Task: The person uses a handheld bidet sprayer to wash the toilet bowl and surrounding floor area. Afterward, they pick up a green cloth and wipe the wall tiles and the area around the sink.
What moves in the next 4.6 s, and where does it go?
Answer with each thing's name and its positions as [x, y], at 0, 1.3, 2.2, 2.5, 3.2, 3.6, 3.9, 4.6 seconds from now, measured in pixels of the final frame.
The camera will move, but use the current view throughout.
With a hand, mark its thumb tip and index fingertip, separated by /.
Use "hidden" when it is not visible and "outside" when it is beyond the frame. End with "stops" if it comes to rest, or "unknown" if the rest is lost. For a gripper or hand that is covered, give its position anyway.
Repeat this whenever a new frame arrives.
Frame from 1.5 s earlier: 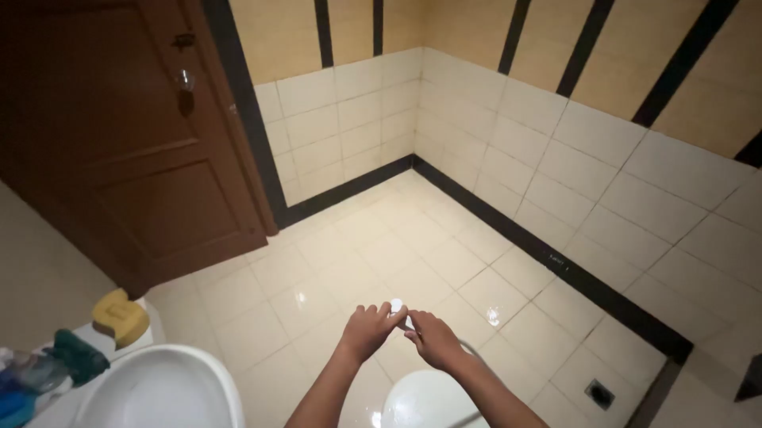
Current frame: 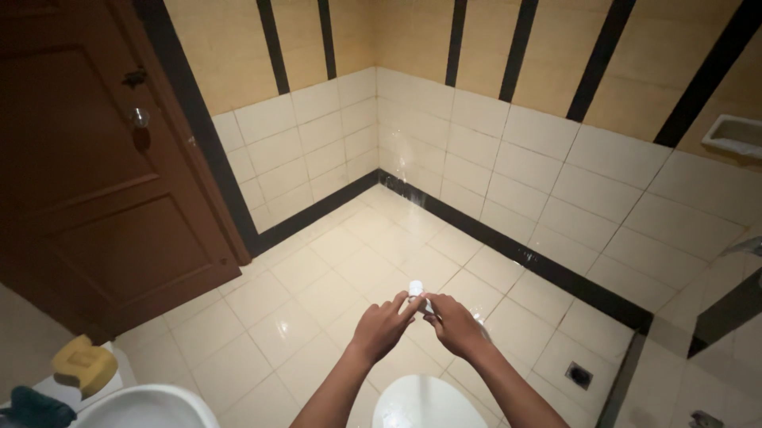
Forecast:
white handheld bidet sprayer with hose: [420, 297] [504, 312] [654, 372] [692, 398] [666, 367] [665, 354] [684, 355] [707, 372]
left hand: [411, 321]/[423, 293] [499, 330]/[501, 298] [646, 378]/[665, 367] [683, 399]/[707, 400] [658, 381]/[667, 366] [657, 366]/[666, 349] [675, 369]/[679, 347] [699, 385]/[699, 362]
right hand: [428, 315]/[424, 296] [499, 331]/[503, 315] [637, 388]/[658, 379] [671, 414]/[679, 403] [663, 386]/[685, 358] [666, 366]/[681, 347] [693, 375]/[699, 349] [715, 391]/[727, 366]

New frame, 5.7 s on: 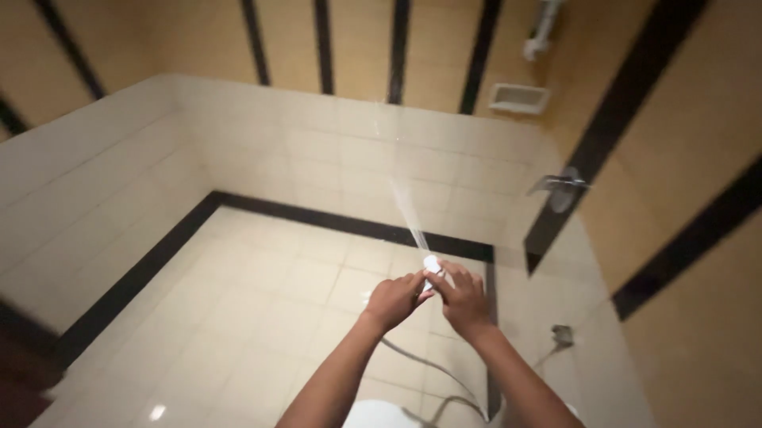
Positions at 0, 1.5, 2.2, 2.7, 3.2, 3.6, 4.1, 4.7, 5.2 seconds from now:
white handheld bidet sprayer with hose: [427, 277] [378, 375] [387, 397] [407, 407] [425, 424] outside outside [465, 416] [418, 377]
left hand: [432, 294]/[425, 275] [386, 382]/[374, 368] [394, 399]/[383, 394] [411, 421]/[404, 409] outside/[421, 422] outside outside outside/[462, 410] [417, 386]/[413, 372]
right hand: [442, 290]/[428, 273] [389, 380]/[373, 362] [399, 397]/[381, 379] [423, 416]/[408, 392] outside/[428, 408] outside outside outside/[471, 406] [424, 389]/[422, 367]

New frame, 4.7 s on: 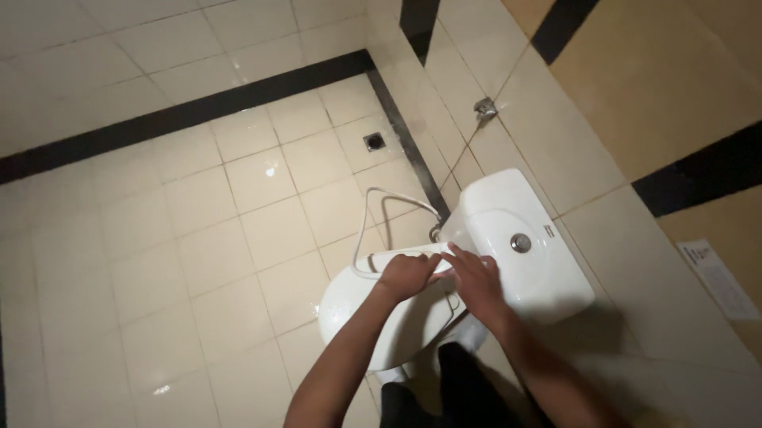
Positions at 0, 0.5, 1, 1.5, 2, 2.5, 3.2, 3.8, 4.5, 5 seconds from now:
white handheld bidet sprayer with hose: [441, 264] [381, 255] [407, 263] [453, 267] [395, 260] [329, 270] [328, 282] [336, 292] [323, 327] [312, 314]
left hand: [443, 276]/[435, 259] [385, 266]/[373, 253] [413, 275]/[398, 261] [456, 279]/[441, 264] [401, 271]/[388, 259] [338, 275]/[325, 266] [339, 287]/[321, 279] [348, 294]/[330, 287] [331, 323]/[319, 322] [323, 312]/[306, 306]
right hand: [453, 272]/[444, 253] [391, 261]/[380, 244] [417, 269]/[407, 252] [463, 274]/[455, 257] [406, 265]/[394, 250] [345, 265]/[324, 260] [345, 274]/[320, 277] [352, 280]/[328, 286] [338, 311]/[309, 326] [318, 310]/[295, 305]

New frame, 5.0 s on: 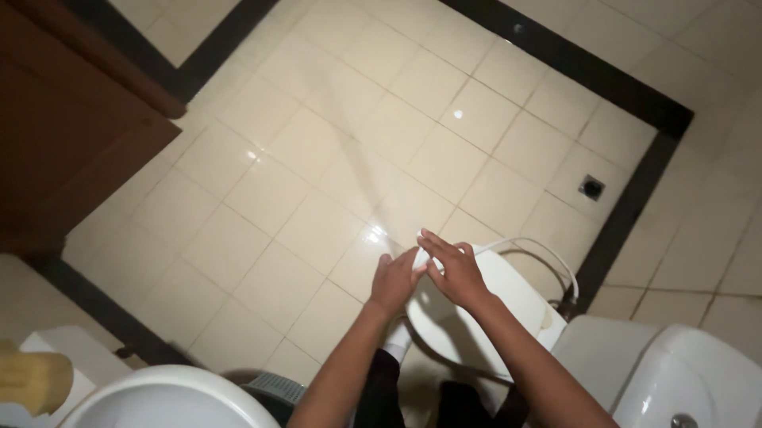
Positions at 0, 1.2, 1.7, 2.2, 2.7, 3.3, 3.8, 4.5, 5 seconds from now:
white handheld bidet sprayer with hose: [419, 259] [424, 257] [434, 256] [440, 263] [476, 303] [536, 374] [609, 371] [634, 393] [585, 357]
left hand: [425, 266]/[418, 248] [426, 266]/[419, 248] [437, 265]/[430, 248] [443, 271]/[434, 258] [477, 313]/[473, 292] [523, 386]/[531, 363] [596, 383]/[608, 357] [613, 399]/[626, 379] [568, 366]/[578, 346]
right hand: [430, 262]/[419, 240] [433, 268]/[426, 243] [442, 267]/[436, 238] [446, 277]/[443, 245] [478, 319]/[484, 287] [541, 400]/[552, 374] [617, 389]/[635, 368] [632, 418]/[655, 396] [589, 381]/[601, 357]

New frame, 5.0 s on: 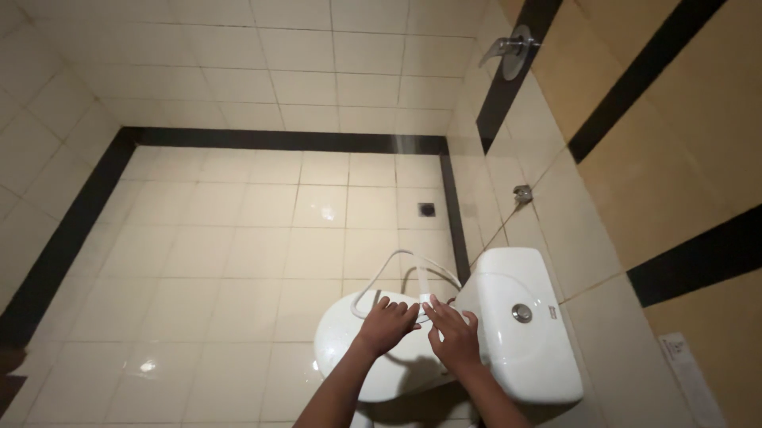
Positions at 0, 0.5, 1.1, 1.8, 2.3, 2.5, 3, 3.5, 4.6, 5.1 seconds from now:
white handheld bidet sprayer with hose: [421, 311] [392, 310] [373, 323] [411, 339] [477, 340] [509, 346] [554, 359] [536, 383] [564, 344] [529, 326]
left hand: [418, 326]/[414, 307] [394, 323]/[385, 310] [379, 332]/[374, 317] [409, 347]/[411, 327] [477, 353]/[474, 332] [508, 359]/[506, 337] [553, 373]/[555, 351] [533, 396]/[536, 373] [560, 355]/[569, 330] [531, 340]/[533, 311]
right hand: [435, 326]/[425, 303] [403, 319]/[391, 297] [391, 329]/[373, 308] [424, 347]/[416, 324] [489, 353]/[484, 326] [521, 355]/[517, 331] [564, 367]/[565, 344] [551, 399]/[541, 370] [585, 343]/[574, 328] [540, 327]/[536, 311]

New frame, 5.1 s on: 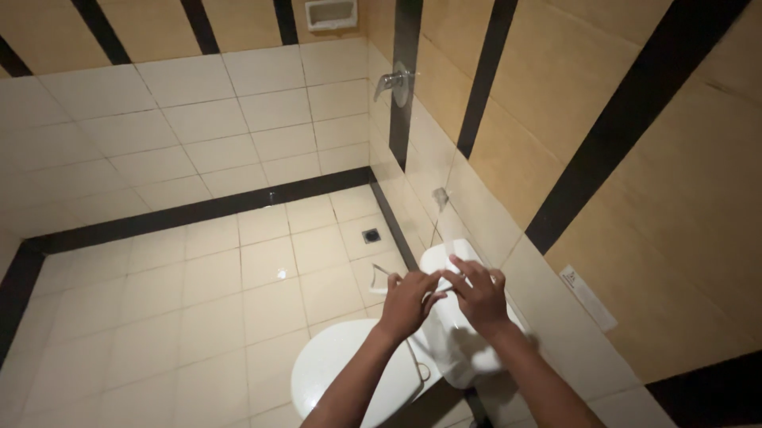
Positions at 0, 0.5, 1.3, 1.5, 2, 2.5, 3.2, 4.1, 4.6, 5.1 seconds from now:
white handheld bidet sprayer with hose: [442, 284] [439, 314] [442, 343] [443, 350] [446, 360] [454, 365] [457, 375] [422, 363] [401, 387] [347, 392]
left hand: [444, 296]/[442, 271] [440, 325]/[440, 304] [441, 353]/[442, 333] [442, 360]/[444, 338] [447, 370]/[448, 349] [455, 374]/[457, 355] [458, 382]/[462, 365] [415, 372]/[433, 360] [392, 395]/[409, 383] [334, 399]/[356, 391]
right hand: [452, 284]/[443, 270] [450, 318]/[442, 301] [455, 353]/[444, 332] [455, 362]/[446, 337] [459, 372]/[449, 347] [463, 374]/[458, 353] [466, 385]/[462, 364] [425, 382]/[436, 361] [407, 408]/[415, 383] [350, 410]/[359, 390]

